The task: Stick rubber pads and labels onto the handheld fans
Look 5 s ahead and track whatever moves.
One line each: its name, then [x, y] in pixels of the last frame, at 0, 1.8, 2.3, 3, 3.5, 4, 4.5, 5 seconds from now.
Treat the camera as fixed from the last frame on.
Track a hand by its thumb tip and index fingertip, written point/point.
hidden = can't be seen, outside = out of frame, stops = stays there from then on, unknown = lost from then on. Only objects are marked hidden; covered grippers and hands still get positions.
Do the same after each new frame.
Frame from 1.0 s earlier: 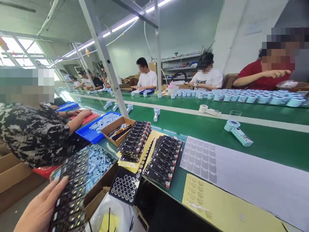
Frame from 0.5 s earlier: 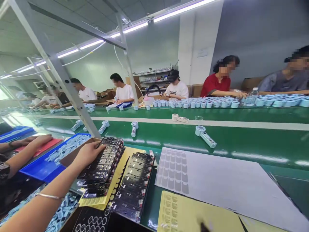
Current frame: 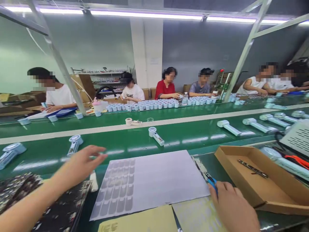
light blue handheld fan: [156, 136] hidden hidden [111, 214] [113, 220] [111, 219] outside outside
grey rubber pad: hidden hidden hidden [123, 193] outside outside hidden hidden
right hand: [210, 185]/[214, 190] [157, 177]/[154, 164] [132, 161]/[133, 158] [126, 185]/[132, 169] outside/[117, 216] outside/[111, 225] [151, 222]/[148, 218] outside

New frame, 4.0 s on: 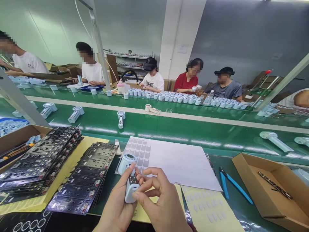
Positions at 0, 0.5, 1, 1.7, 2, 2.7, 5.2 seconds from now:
light blue handheld fan: [130, 177] [118, 191] [116, 201] [117, 200] [118, 198] [142, 176] [178, 132]
light blue handheld fan: [121, 119] [121, 119] [121, 119] [121, 119] [121, 119] [121, 119] [124, 192]
left hand: [135, 169]/[134, 170] [128, 189]/[127, 179] [127, 199]/[128, 185] [127, 197]/[128, 184] [131, 193]/[130, 183] [137, 163]/[141, 163] [129, 184]/[132, 183]
right hand: [133, 198]/[138, 178] [163, 189]/[160, 186] [145, 204]/[146, 208] [140, 208]/[138, 214] [143, 205]/[145, 210] [143, 193]/[144, 197] [150, 145]/[150, 138]

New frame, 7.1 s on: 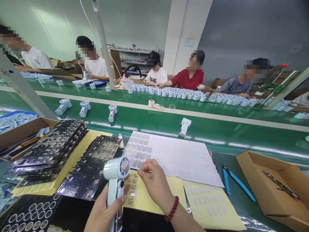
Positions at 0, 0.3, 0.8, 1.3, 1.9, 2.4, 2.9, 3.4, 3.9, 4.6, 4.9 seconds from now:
light blue handheld fan: [116, 190] [118, 190] [131, 172] [149, 161] [154, 116] [160, 118] stops
light blue handheld fan: [113, 113] [113, 113] [113, 113] [113, 113] [113, 113] [126, 112] [131, 107] [139, 138] [136, 179] [131, 178] [132, 178]
grey rubber pad: hidden hidden hidden hidden hidden hidden hidden [158, 155] [140, 205] [133, 196] [131, 198]
left hand: [129, 192]/[123, 179] [131, 194]/[125, 180] [131, 163]/[136, 161] [138, 154]/[143, 150] [153, 113]/[151, 115] [139, 112]/[134, 111] [135, 107]/[132, 108] [133, 131]/[143, 132] [139, 165]/[140, 166] [135, 165]/[136, 165] [135, 166]/[140, 165]
right hand: [141, 171]/[140, 175] [140, 175]/[137, 178] [140, 178]/[142, 183] [146, 176]/[147, 180] [156, 157]/[153, 142] [156, 154]/[148, 144] [153, 154]/[149, 141] [161, 151]/[165, 144] [142, 199]/[151, 178] [134, 194]/[143, 177] [134, 195]/[151, 164]

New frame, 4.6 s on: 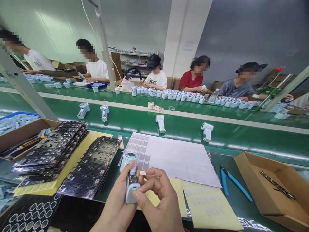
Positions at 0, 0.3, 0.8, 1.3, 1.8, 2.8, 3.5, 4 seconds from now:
light blue handheld fan: [131, 177] [132, 177] [122, 185] [120, 183] [121, 182] [145, 156] [143, 115] [146, 119]
light blue handheld fan: [104, 113] [104, 113] [104, 113] [104, 113] [104, 113] [104, 113] [104, 113] [126, 109]
left hand: [135, 165]/[136, 165] [135, 166]/[140, 165] [131, 181]/[129, 171] [130, 181]/[129, 173] [131, 180]/[130, 172] [138, 152]/[143, 150] [143, 112]/[141, 113] [128, 111]/[125, 112]
right hand: [134, 192]/[143, 176] [134, 194]/[150, 164] [140, 176]/[138, 181] [139, 177]/[139, 180] [140, 176]/[141, 180] [148, 166]/[150, 171] [153, 164]/[145, 151] [153, 164]/[145, 151]

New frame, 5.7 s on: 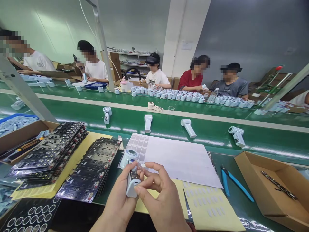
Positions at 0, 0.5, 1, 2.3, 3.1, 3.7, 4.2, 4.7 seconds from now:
light blue handheld fan: [131, 174] [123, 169] [120, 187] [138, 166] [138, 129] [150, 119] stops
light blue handheld fan: [107, 115] [107, 115] [107, 115] [107, 115] [107, 115] [124, 114] [130, 107] [131, 166]
left hand: [138, 163]/[135, 164] [131, 168]/[132, 160] [131, 186]/[129, 175] [134, 155]/[138, 155] [141, 130]/[141, 129] [137, 113]/[132, 113] [133, 112]/[134, 113] [134, 161]/[139, 158]
right hand: [137, 188]/[142, 168] [149, 169]/[152, 162] [140, 187]/[134, 190] [138, 182]/[137, 186] [153, 164]/[153, 152] [150, 170]/[144, 161] [152, 172]/[145, 157] [153, 174]/[159, 158]

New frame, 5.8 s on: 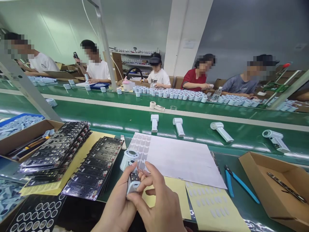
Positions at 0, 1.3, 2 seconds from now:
light blue handheld fan: [132, 175] [122, 183] [141, 166]
left hand: [137, 166]/[136, 168] [133, 181]/[132, 174] [137, 156]/[141, 155]
right hand: [134, 191]/[143, 164] [138, 190]/[140, 195] [142, 179]/[144, 182]

